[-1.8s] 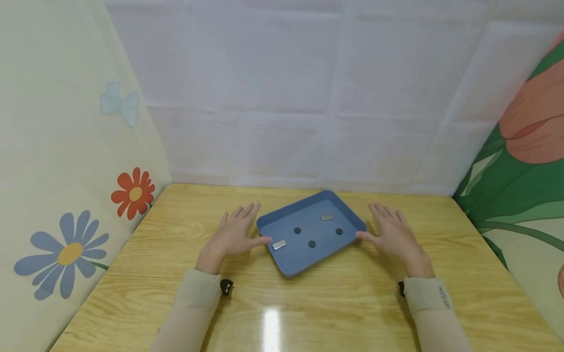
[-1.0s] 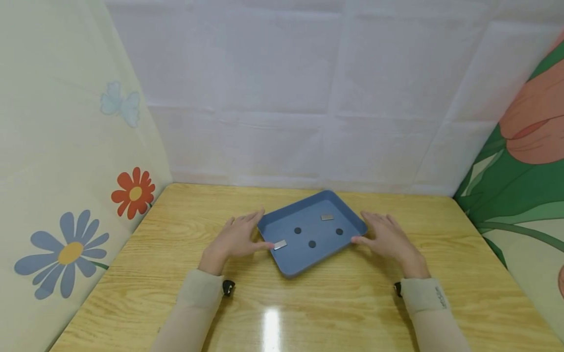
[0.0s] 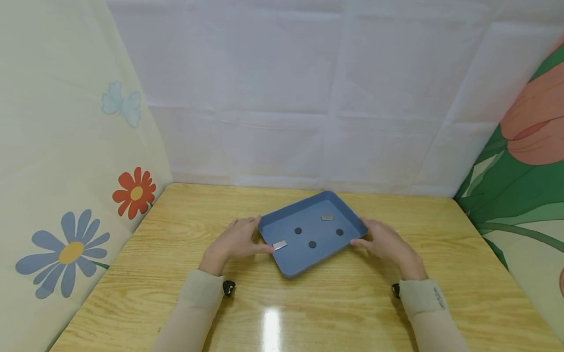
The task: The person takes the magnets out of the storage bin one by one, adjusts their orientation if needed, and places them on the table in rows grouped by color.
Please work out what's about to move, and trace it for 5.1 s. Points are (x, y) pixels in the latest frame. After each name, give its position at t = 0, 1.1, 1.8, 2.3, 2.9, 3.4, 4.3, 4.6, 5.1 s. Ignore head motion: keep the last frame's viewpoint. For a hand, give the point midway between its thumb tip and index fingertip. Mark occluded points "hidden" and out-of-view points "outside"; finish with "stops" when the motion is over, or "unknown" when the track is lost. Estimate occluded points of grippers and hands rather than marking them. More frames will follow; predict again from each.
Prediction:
blue plastic tray: (312, 233) (305, 233) (300, 232) (298, 232) (295, 232) (291, 232) stops
silver rectangular magnet: (328, 217) (323, 219) (321, 222) (320, 224) (319, 225) stops
silver rectangular magnet: (280, 244) (270, 241) (265, 238) (263, 235) (260, 233) (259, 231) (259, 230) stops
left hand: (257, 232) (249, 228) (244, 225) (241, 224) (239, 223) (239, 222) (243, 236) stops
right hand: (346, 229) (337, 232) (331, 234) (324, 237) (321, 244) (321, 256) (321, 256) (320, 260) (316, 261)

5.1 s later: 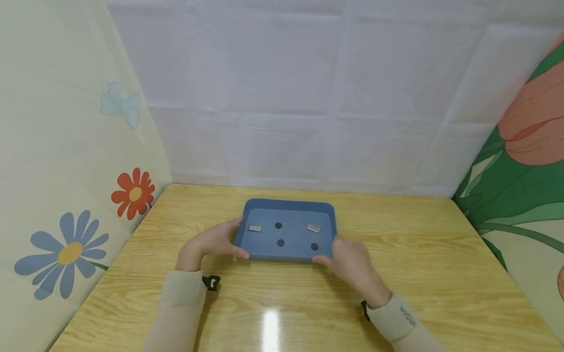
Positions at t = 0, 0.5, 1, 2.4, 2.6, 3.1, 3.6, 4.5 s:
right hand: (315, 262) (315, 261) (323, 235) (304, 229) stops

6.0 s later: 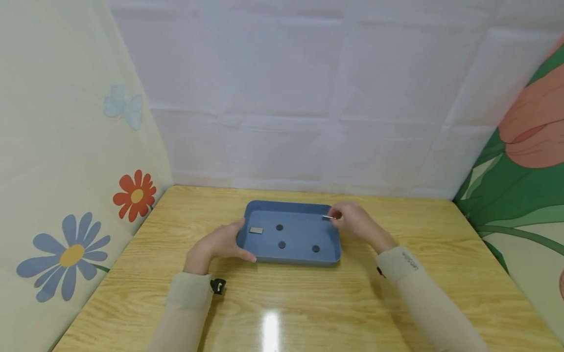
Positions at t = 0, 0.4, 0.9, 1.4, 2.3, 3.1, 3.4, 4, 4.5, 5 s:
silver rectangular magnet: (328, 217) (336, 215) (345, 214) (352, 215) (349, 226) stops
right hand: (320, 221) (328, 219) (338, 217) (344, 218) (342, 226) (341, 227) (341, 226) (343, 226) (345, 224) (336, 210)

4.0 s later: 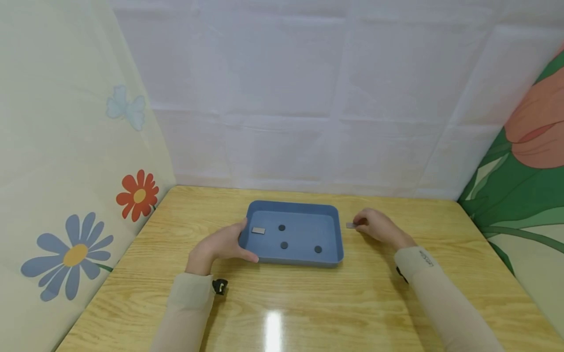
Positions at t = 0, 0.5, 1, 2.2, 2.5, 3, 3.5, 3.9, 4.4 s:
right hand: (345, 226) (348, 224) (338, 211) (276, 215) (269, 218) (258, 224) (253, 230) stops

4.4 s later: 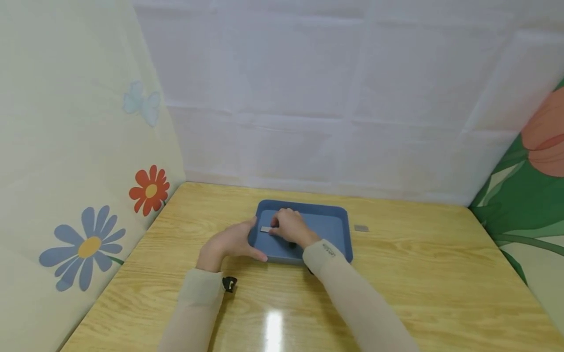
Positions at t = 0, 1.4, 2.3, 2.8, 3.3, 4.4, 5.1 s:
silver rectangular magnet: (266, 229) (268, 228) (280, 220) (297, 215) (318, 211) (358, 209) (389, 218)
right hand: (260, 230) (263, 231) (275, 222) (292, 220) (313, 216) (354, 212) (384, 221)

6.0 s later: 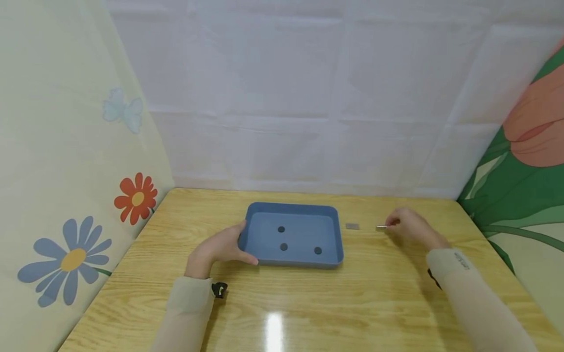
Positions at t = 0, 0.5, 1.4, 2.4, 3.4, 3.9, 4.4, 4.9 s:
right hand: (376, 230) (374, 231) (374, 228) (356, 216) (328, 226) (315, 242) (309, 251) (307, 253)

